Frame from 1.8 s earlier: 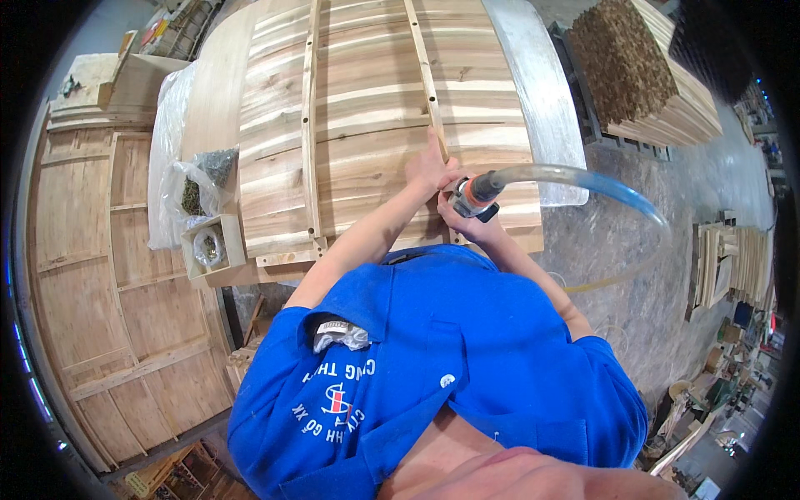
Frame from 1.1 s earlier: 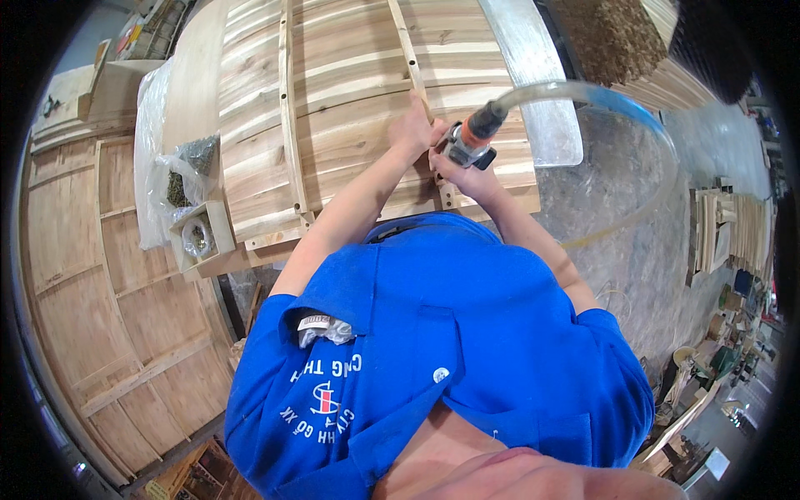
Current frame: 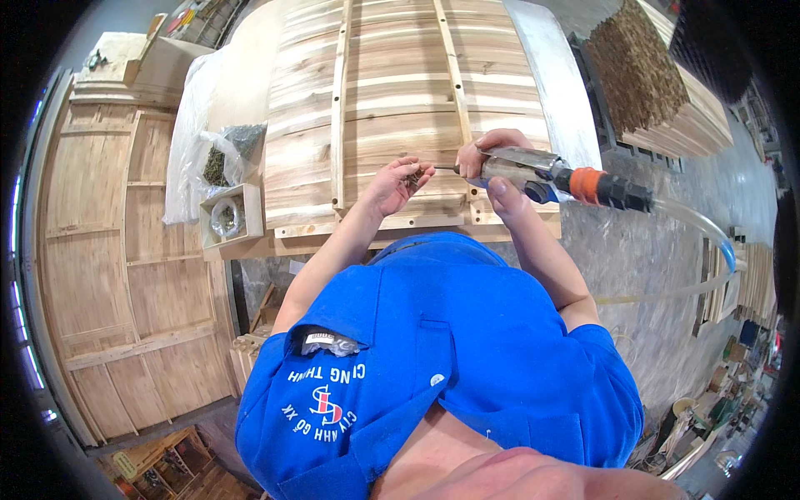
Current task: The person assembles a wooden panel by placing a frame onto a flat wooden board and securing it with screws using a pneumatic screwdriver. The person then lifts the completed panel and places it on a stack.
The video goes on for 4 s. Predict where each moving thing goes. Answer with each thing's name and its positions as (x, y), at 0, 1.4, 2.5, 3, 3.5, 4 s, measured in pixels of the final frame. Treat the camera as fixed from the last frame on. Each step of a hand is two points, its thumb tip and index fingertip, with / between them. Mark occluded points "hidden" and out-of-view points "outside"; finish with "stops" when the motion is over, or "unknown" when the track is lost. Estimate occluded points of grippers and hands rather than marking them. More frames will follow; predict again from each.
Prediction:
pneumatic screwdriver with air hose: (531, 171) (301, 164) (295, 193) (307, 191) (333, 168) (324, 172)
left hand: (415, 162)/(417, 157) (235, 215)/(234, 212) (312, 183)/(320, 180) (325, 190)/(336, 184) (331, 208)/(350, 199) (354, 145)/(337, 121)
right hand: (492, 182)/(481, 142) (293, 176)/(291, 132) (280, 207)/(290, 159) (281, 201)/(296, 162) (300, 179)/(309, 157) (295, 183)/(303, 171)

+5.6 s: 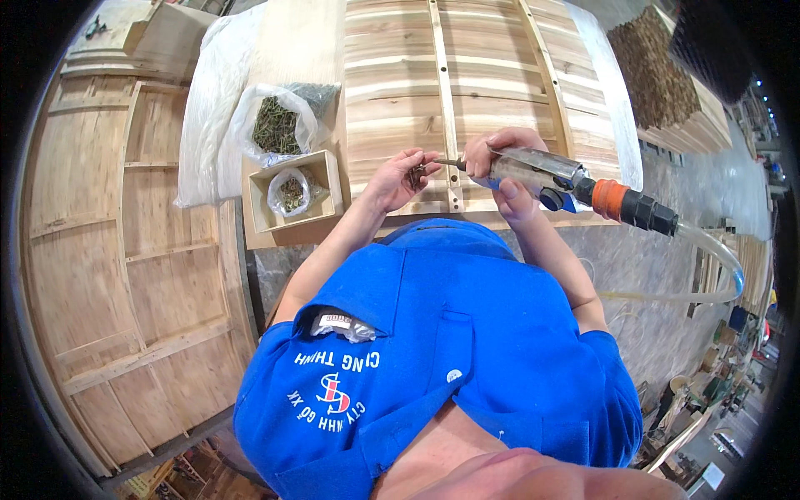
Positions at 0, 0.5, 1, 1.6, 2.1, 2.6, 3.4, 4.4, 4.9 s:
pneumatic screwdriver with air hose: (544, 175) (544, 195) (533, 188) (605, 159) (617, 133) (605, 104) (564, 54) (539, 47) (489, 11)
handful of brass screws: (416, 175) (406, 191) (401, 195) hidden hidden hidden hidden hidden hidden
left hand: (420, 154)/(426, 150) (410, 166)/(422, 167) (398, 171)/(406, 170) (295, 186)/(295, 181) (290, 197)/(288, 198) (286, 197)/(282, 194) (443, 90)/(446, 87) (445, 92)/(446, 88) (450, 85)/(449, 72)
right hand: (505, 184)/(495, 139) (507, 211)/(492, 153) (504, 204)/(482, 149) (580, 168)/(565, 108) (594, 138)/(577, 90) (585, 106)/(568, 69) (546, 56)/(528, 30) (513, 49)/(501, 29) (455, 17)/(453, 10)

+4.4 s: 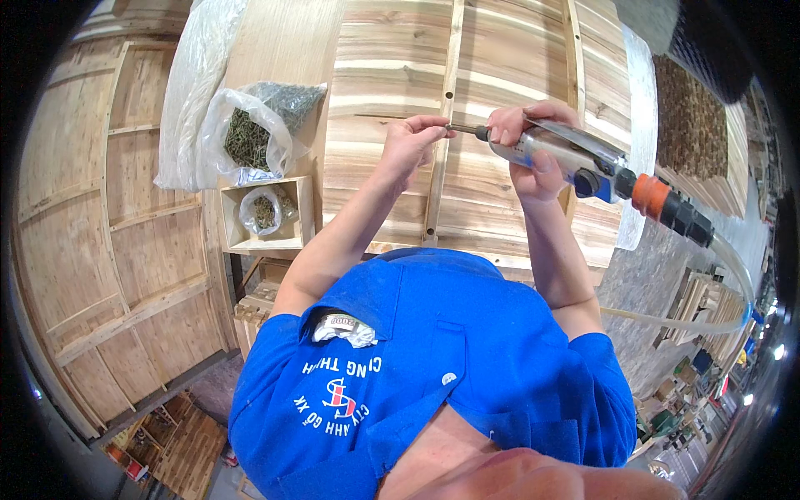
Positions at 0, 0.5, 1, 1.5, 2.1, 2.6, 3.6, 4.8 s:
pneumatic screwdriver with air hose: (571, 159) (526, 54) (477, 51) (572, 145) (579, 294) (572, 331) (648, 331) (647, 195)
handful of brass screws: hidden hidden (400, 145) (404, 171) (398, 203) (396, 226) hidden hidden
left hand: (442, 129)/(446, 120) (452, 118)/(455, 95) (399, 131)/(404, 127) (403, 150)/(406, 146) (399, 179)/(404, 183) (386, 186)/(400, 217) (269, 202)/(262, 201) (443, 91)/(448, 86)
right hand: (535, 155)/(531, 104) (473, 54)/(476, 36) (438, 59)/(445, 49) (517, 134)/(516, 81) (540, 305)/(537, 228) (549, 343)/(543, 270) (630, 330)/(659, 260) (619, 195)/(614, 119)

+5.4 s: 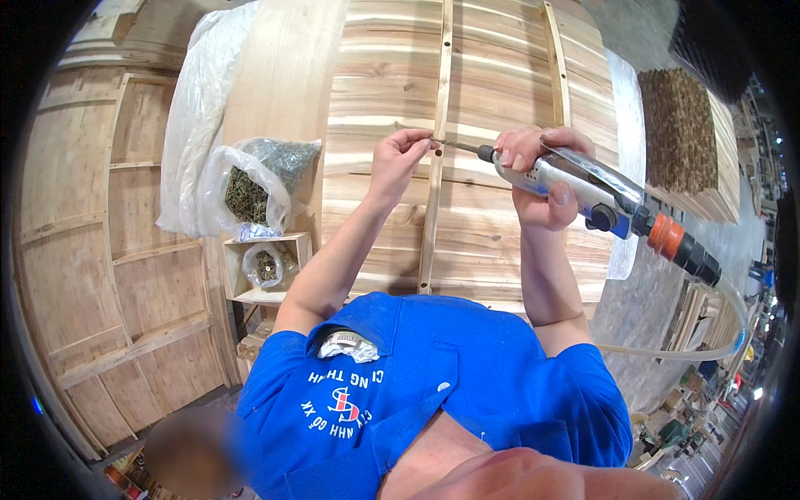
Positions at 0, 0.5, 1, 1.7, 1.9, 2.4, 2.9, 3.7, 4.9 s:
pneumatic screwdriver with air hose: (584, 190) (557, 133) outside outside outside (529, 167) (586, 319) (557, 387) (540, 447)
handful of brass screws: hidden hidden hidden (419, 107) (412, 116) (403, 182) (404, 214) (401, 253) (402, 277)
left hand: (427, 140)/(431, 134) (436, 122)/(440, 114) (452, 61)/(453, 42) (418, 91)/(422, 89) (412, 102)/(418, 99) (415, 166)/(424, 157) (421, 192)/(434, 181) (412, 219)/(430, 223) (388, 241)/(399, 244)
right hand: (558, 192)/(554, 130) (520, 126)/(516, 83) outside outside outside (488, 166)/(502, 132) (546, 341)/(567, 295) (508, 417)/(536, 380) (522, 450)/(528, 414)

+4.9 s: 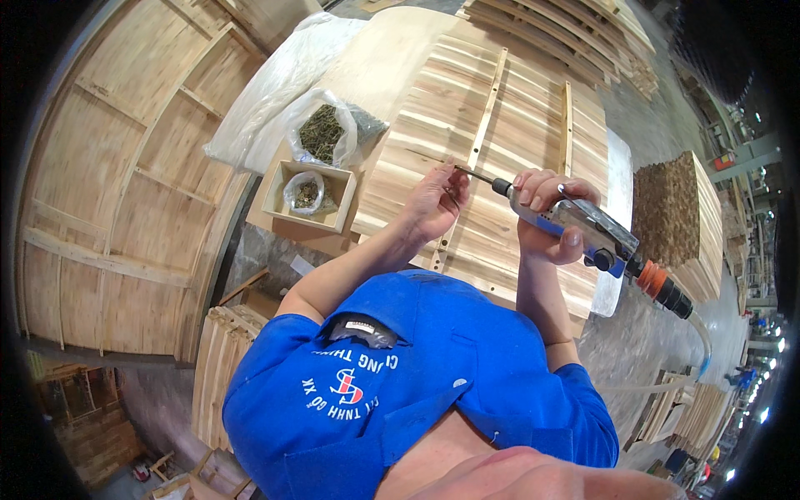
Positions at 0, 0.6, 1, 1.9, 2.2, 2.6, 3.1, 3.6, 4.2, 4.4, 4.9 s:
pneumatic screwdriver with air hose: (588, 231) (623, 224) (637, 215) (620, 167) (612, 133) (608, 114) (585, 102) (565, 84) (523, 23) (513, 31) (507, 44)
left hand: (451, 161)/(456, 169) (310, 192)/(306, 188) (306, 197)/(302, 194) (303, 180)/(301, 177) (427, 108)/(427, 107) (494, 93)/(498, 91) (494, 96)/(497, 95) (495, 94)/(498, 93) (503, 50)/(509, 44) (501, 52)/(507, 47) (493, 53)/(495, 55)
right hand: (575, 240)/(571, 184) (626, 231)/(624, 179) (632, 215)/(632, 175) (608, 162)/(605, 138) (606, 134)/(599, 106) (600, 115)/(596, 92) (575, 101)/(574, 84) (545, 76)/(545, 65) (520, 11)/(524, 9) (514, 12)/(518, 10) (510, 11)/(512, 10)

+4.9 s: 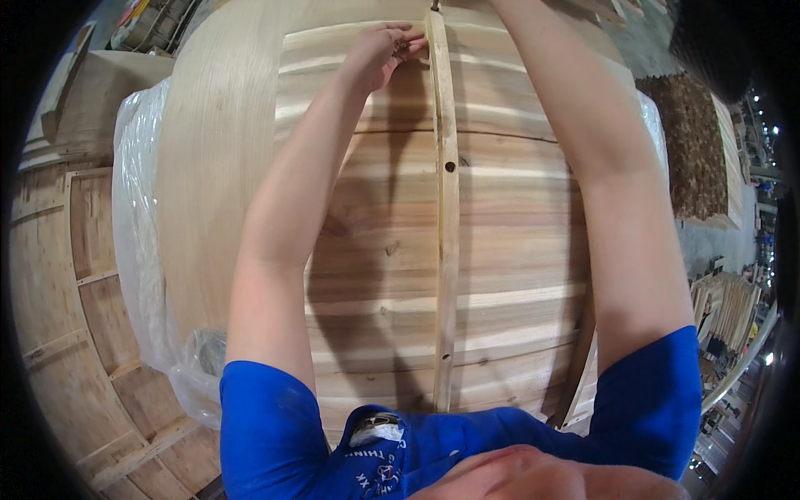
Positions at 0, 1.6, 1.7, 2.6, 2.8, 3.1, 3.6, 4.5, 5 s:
pneumatic screwdriver with air hose: (435, 4) outside outside outside outside hidden outside (682, 431) (680, 348)
left hand: (405, 27)/(411, 27) (398, 454)/(411, 450) (399, 467)/(414, 462) (271, 425)/(265, 420) (262, 425)/(259, 419) (259, 436)/(250, 428) (568, 425)/(572, 412) (600, 371)/(605, 345) (585, 330)/(589, 306)

